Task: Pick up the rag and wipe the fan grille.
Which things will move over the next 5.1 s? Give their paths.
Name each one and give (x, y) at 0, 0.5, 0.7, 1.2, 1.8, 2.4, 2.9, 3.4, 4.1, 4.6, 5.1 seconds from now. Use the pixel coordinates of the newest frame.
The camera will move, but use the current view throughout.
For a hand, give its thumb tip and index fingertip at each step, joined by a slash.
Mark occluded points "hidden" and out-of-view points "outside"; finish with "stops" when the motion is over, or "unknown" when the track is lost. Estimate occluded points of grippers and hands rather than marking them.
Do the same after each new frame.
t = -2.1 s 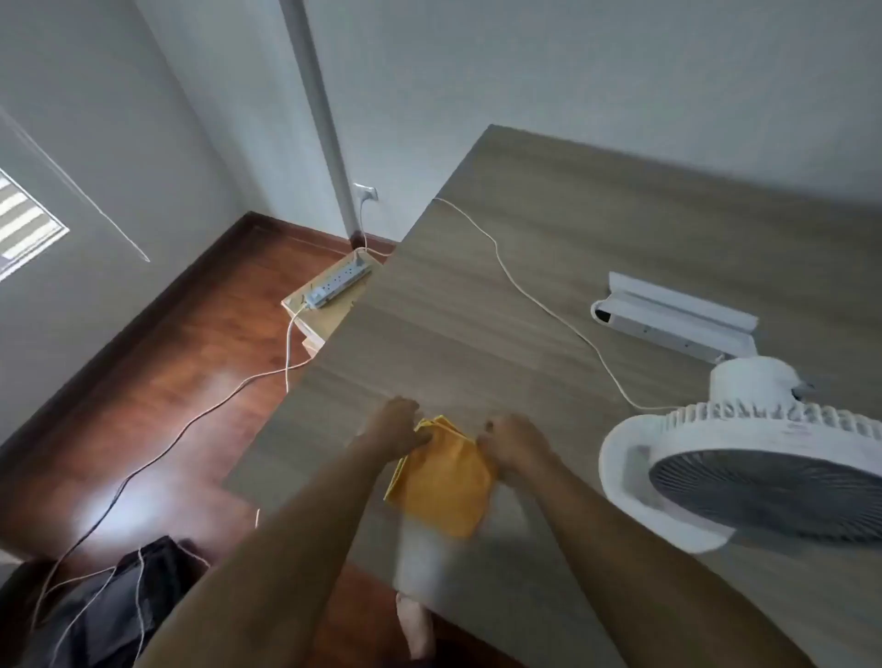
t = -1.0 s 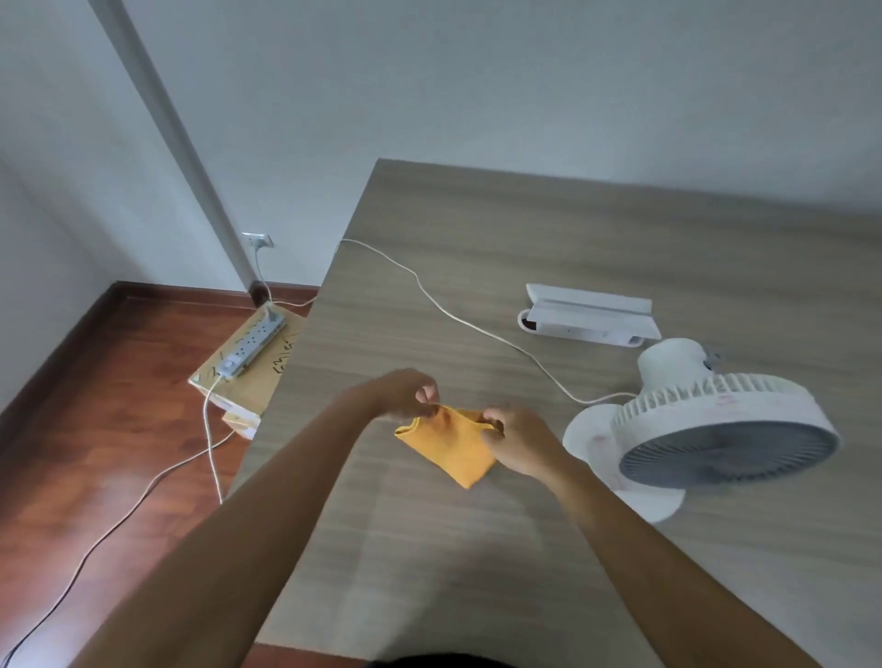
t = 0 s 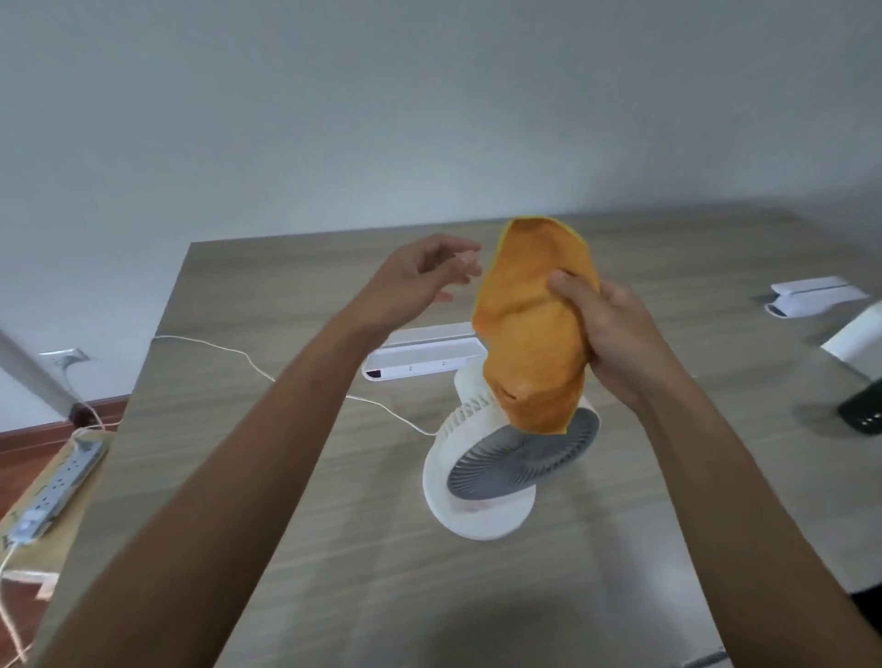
orange rag: (535, 325) (650, 351) (620, 376) (567, 401) (553, 413) (559, 402) (546, 424) (554, 405) (554, 419) (530, 436) (533, 448)
white desk fan: (507, 448) (507, 448) (507, 448) (498, 442) (493, 447) (498, 443) (507, 434) (501, 443) (493, 443) (508, 430) (512, 432)
left hand: (468, 260)/(476, 252) (465, 339)/(475, 353) (444, 375)/(464, 386) (499, 470)/(457, 420) (475, 493)/(453, 429) (473, 479)/(454, 420) (470, 474)/(466, 445) (472, 482)/(458, 423) (473, 483)/(453, 427) (472, 496)/(466, 441) (548, 401)/(511, 369)
right hand: (547, 276)/(537, 290) (646, 321)/(655, 317) (630, 359)/(633, 348) (578, 414)/(561, 379) (538, 427)/(529, 388) (555, 413)/(556, 377) (474, 449)/(468, 408) (549, 411)/(545, 375) (504, 432)/(500, 390) (476, 457)/(473, 403) (551, 377)/(527, 374)

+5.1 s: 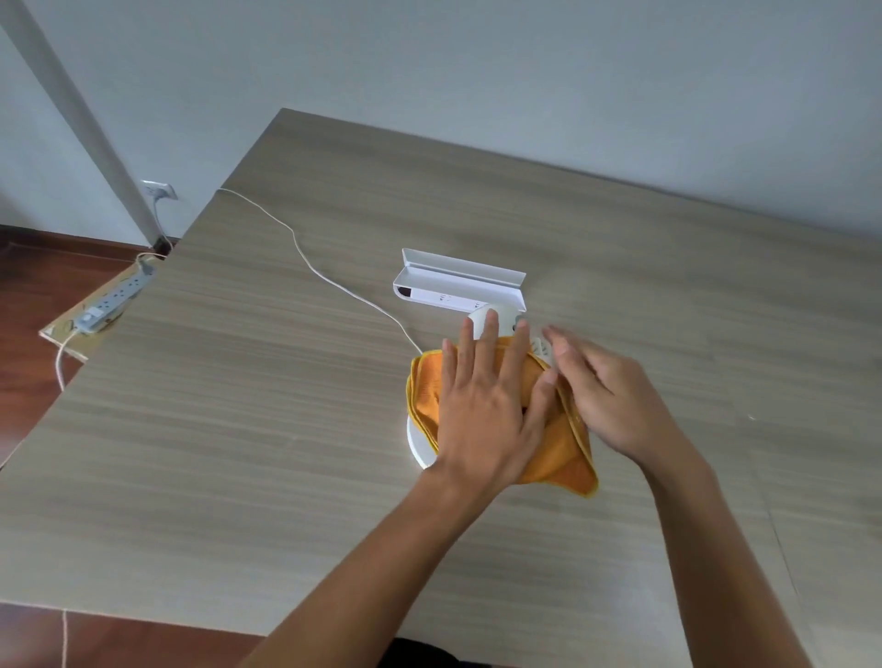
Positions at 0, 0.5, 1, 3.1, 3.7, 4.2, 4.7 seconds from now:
orange rag: (510, 413) (481, 415) (456, 433) (448, 434) (456, 403) (433, 420) (413, 434)
left hand: (545, 370)/(522, 323) (485, 369)/(459, 331) (418, 377)/(428, 361) (420, 375)/(424, 370) (449, 353)/(431, 325) unknown
right hand: (561, 346)/(538, 335) (533, 375)/(540, 330) (513, 376)/(534, 342) (515, 376)/(535, 334) (511, 382)/(528, 340) (511, 375)/(529, 342) (520, 373)/(535, 343)

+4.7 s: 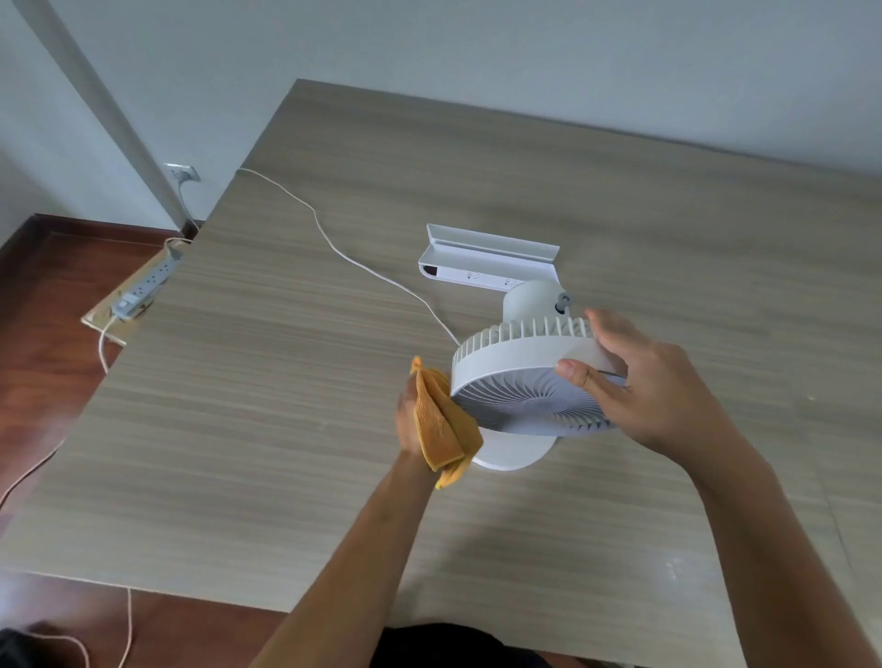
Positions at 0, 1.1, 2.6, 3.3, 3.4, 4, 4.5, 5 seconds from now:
orange rag: (445, 423) outside (554, 439) (643, 379) (640, 379) (586, 427) (497, 438) (611, 427)
white desk fan: (533, 375) (600, 388) (598, 396) (589, 392) (589, 393) (582, 393) (578, 388) (573, 389)
left hand: (433, 375)/(446, 379) (631, 292)/(603, 319) (658, 390)/(579, 338) (650, 377)/(574, 332) stops
right hand: (563, 363)/(578, 329) outside (596, 428)/(566, 413) (663, 394)/(643, 366) (660, 395)/(643, 365) (623, 418)/(598, 397) (502, 423)/(492, 396) (647, 405)/(618, 381)

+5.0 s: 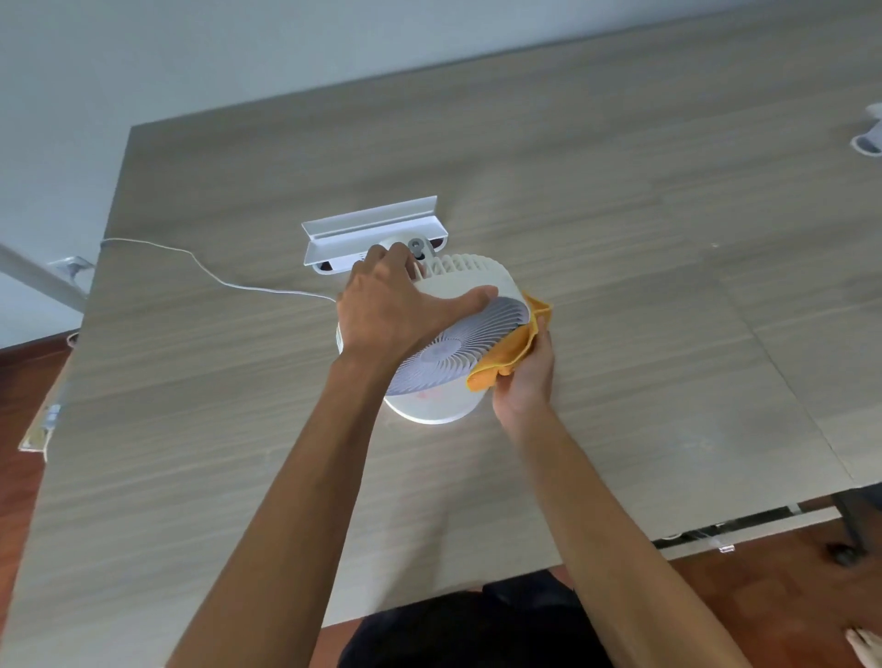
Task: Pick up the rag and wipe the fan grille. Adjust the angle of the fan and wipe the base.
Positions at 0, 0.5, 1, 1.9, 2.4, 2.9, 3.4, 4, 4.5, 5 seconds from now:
orange rag: (510, 348) (525, 299) (509, 364) (498, 412) (459, 365) (462, 365) (456, 406) (454, 402) (468, 361) (465, 367)
white desk fan: (434, 331) (438, 326) (436, 350) (441, 335) (441, 316) (439, 304) (436, 300) (439, 296) (440, 295) (426, 293)
left hand: (494, 287)/(425, 274) (509, 298)/(432, 284) (431, 306)/(385, 266) (439, 428)/(393, 387) (441, 427)/(409, 376) (437, 434)/(385, 361) (435, 432)/(387, 357) (435, 429)/(388, 356) (437, 419)/(387, 353) (426, 418)/(392, 354)
right hand: (533, 315)/(501, 304) (539, 300)/(516, 288) (529, 329)/(504, 329) (516, 407)/(497, 383) (457, 359)/(458, 333) (460, 357)/(457, 333) (453, 400)/(443, 370) (450, 397)/(442, 365) (469, 356)/(466, 332) (467, 360)/(462, 336)

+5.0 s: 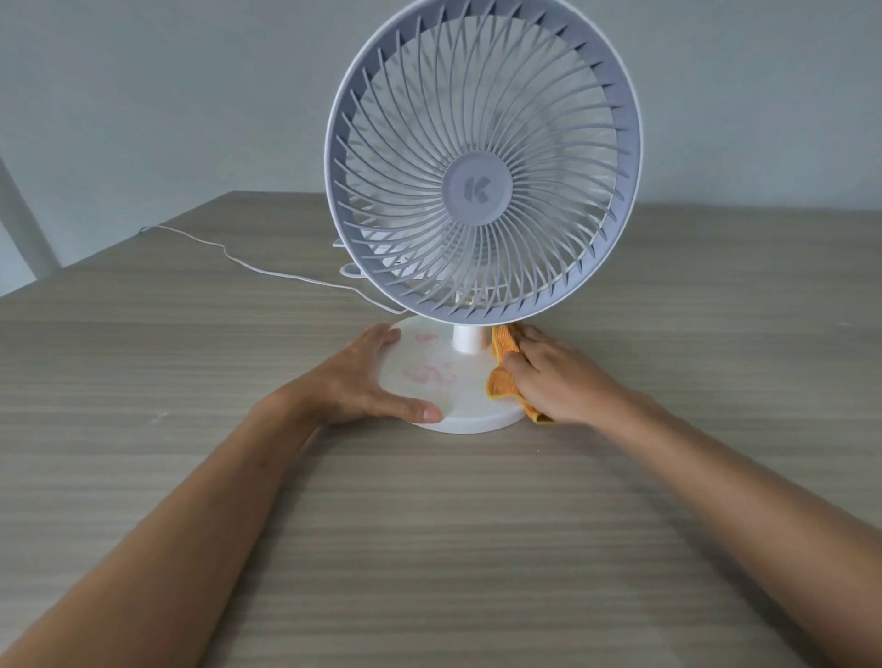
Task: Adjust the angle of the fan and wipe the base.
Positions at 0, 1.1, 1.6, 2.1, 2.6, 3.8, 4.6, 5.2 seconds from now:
orange rag: (506, 375) (485, 400) (463, 406) (509, 397) (429, 361) (436, 374) (411, 355) (426, 401)
left hand: (434, 414)/(407, 326) (438, 415)/(405, 328) (442, 422)/(417, 327) (536, 425)/(517, 372) (400, 362)/(423, 334) (457, 389)/(461, 350) (428, 356)/(422, 352) (448, 424)/(466, 377)
right hand: (513, 351)/(508, 335) (482, 386)/(477, 354) (458, 375)/(445, 338) (546, 350)/(517, 360) (543, 351)/(522, 358) (494, 415)/(518, 364) (495, 423)/(508, 353) (495, 423)/(509, 354)

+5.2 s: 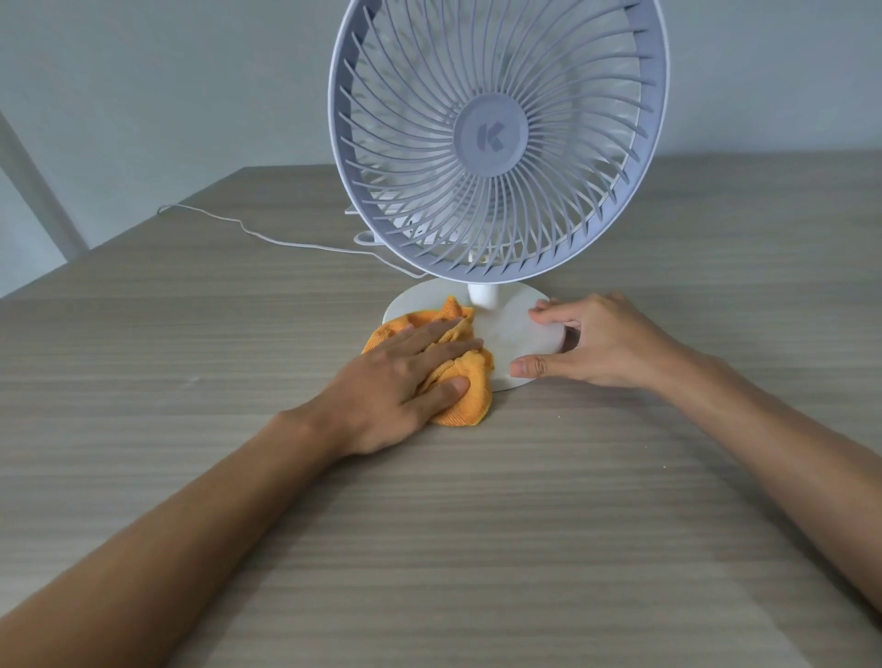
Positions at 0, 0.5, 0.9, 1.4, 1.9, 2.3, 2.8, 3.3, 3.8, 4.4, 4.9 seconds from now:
orange rag: (444, 358) (442, 309) (449, 333) (439, 360) (523, 368) (476, 369) (535, 335) (500, 337) (509, 326) (486, 363) (490, 357)
left hand: (466, 379)/(483, 334) (452, 308)/(443, 285) (483, 341)/(474, 296) (453, 356)/(456, 331) (572, 384)/(560, 312) (428, 306)/(407, 288) (438, 331)/(408, 300) (453, 379)/(404, 298) (452, 379)/(408, 294) (431, 391)/(416, 297) (493, 330)/(455, 303)
right hand: (513, 377)/(527, 312) (513, 375)/(527, 312) (515, 377)/(528, 312) (517, 376)/(529, 315) (584, 307)/(578, 317) (453, 395)/(470, 319) (516, 320)/(515, 289) (493, 331)/(503, 303) (508, 306)/(503, 289) (474, 339)/(462, 332) (544, 290)/(539, 317)

